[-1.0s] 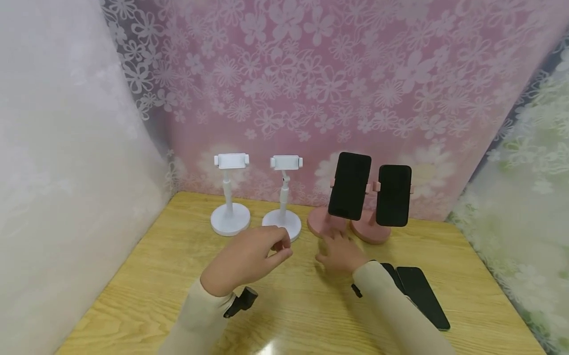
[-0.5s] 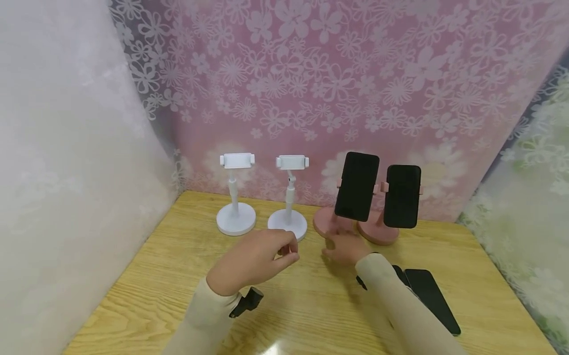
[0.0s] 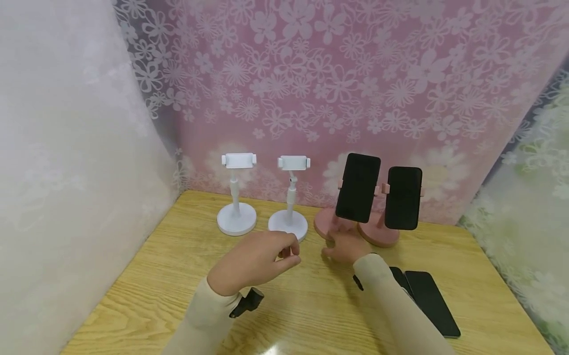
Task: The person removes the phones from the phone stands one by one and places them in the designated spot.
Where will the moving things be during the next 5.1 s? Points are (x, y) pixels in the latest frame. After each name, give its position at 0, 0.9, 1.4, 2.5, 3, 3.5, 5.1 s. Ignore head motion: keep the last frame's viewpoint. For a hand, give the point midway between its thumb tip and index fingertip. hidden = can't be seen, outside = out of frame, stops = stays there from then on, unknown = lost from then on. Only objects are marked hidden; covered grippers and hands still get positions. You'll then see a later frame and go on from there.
large black phone: (357, 187) (357, 187) (358, 188) (360, 196) (358, 213) (327, 241) (341, 250)
pink phone stand: (335, 214) (335, 214) (336, 214) (335, 242) (320, 264) (287, 285) (294, 293)
left hand: (304, 258) (305, 260) (303, 262) (299, 259) (294, 237) (293, 231) (307, 251)
right hand: (331, 247) (355, 208) (374, 194) (383, 213) (384, 230) (355, 258) unknown

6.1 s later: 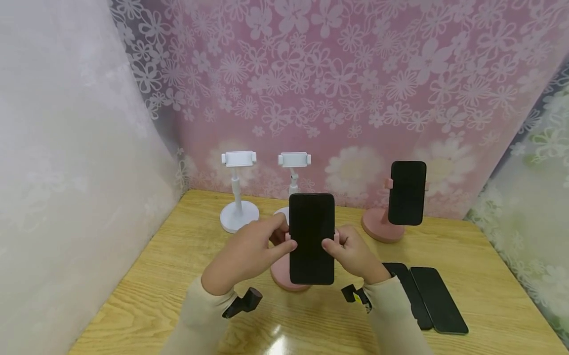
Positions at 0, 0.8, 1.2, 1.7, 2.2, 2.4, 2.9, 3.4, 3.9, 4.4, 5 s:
right hand: (335, 246) (326, 231) (330, 241) (326, 238) (328, 236) (326, 234) (327, 229) (335, 215) (309, 210) (297, 205) (294, 207)

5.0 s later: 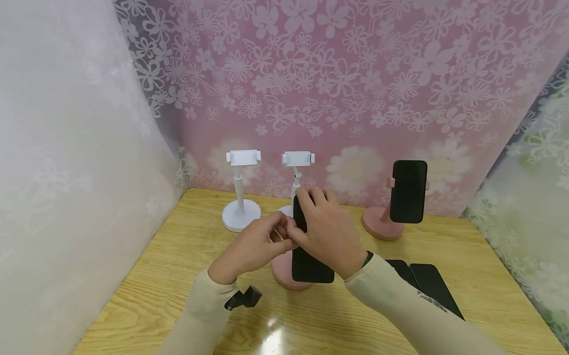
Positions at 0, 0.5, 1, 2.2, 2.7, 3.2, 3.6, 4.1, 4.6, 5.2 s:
large black phone: (312, 241) (313, 240) (314, 240) (317, 243) (318, 243) (318, 245) (318, 246) stops

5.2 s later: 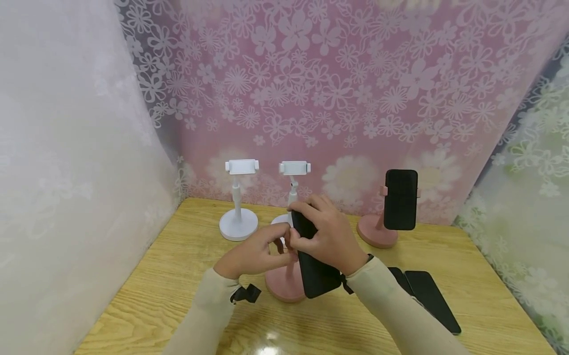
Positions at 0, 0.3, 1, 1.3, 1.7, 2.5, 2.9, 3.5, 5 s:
large black phone: (316, 253) (316, 254) (320, 260) (328, 264) (386, 281) (481, 304) (471, 303) (461, 303) (473, 302)
pink phone stand: (289, 267) (289, 268) (292, 266) (296, 264) (299, 262) (304, 262) stops
left hand: (301, 250) (299, 251) (310, 247) (313, 248) (314, 249) (316, 248) (315, 248) (314, 248) (313, 237)
right hand: (296, 218) (298, 218) (305, 221) (317, 229) (384, 249) (458, 265) (447, 267) (442, 273) (384, 240)

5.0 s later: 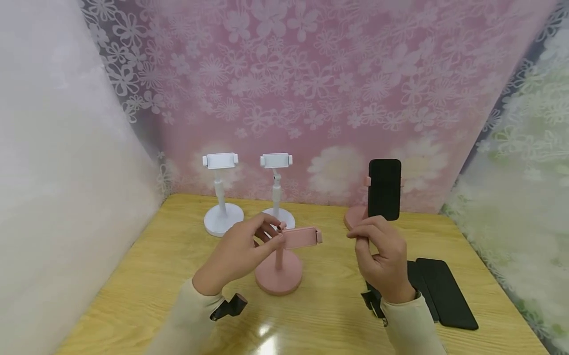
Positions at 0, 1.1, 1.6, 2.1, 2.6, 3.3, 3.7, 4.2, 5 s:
pink phone stand: (281, 256) (302, 253) (325, 230) (326, 213) (325, 213) (317, 210) stops
left hand: (292, 232) (316, 222) (336, 201) (340, 193) (341, 191) (290, 214) (281, 236) (272, 240) (270, 245)
right hand: (363, 233) (388, 236) (403, 236) (394, 240) (381, 244) (370, 246) (355, 251) (342, 252) (334, 251)

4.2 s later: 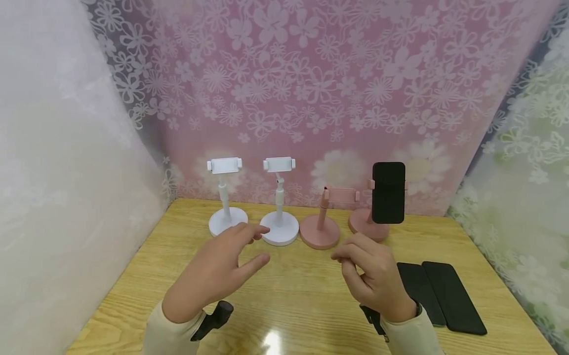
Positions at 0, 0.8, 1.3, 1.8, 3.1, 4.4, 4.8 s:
smaller black phone: (389, 192) (389, 192) (389, 192) (389, 192) (384, 189) (317, 249) (282, 271)
pink phone stand: (370, 216) (370, 216) (370, 216) (370, 216) (368, 223) (303, 299) (286, 316)
left hand: (275, 244) (273, 249) (273, 248) (271, 251) (269, 262) (272, 255) (268, 255)
right hand: (344, 256) (336, 255) (342, 248) (384, 205) (384, 194) (317, 256) (283, 277)

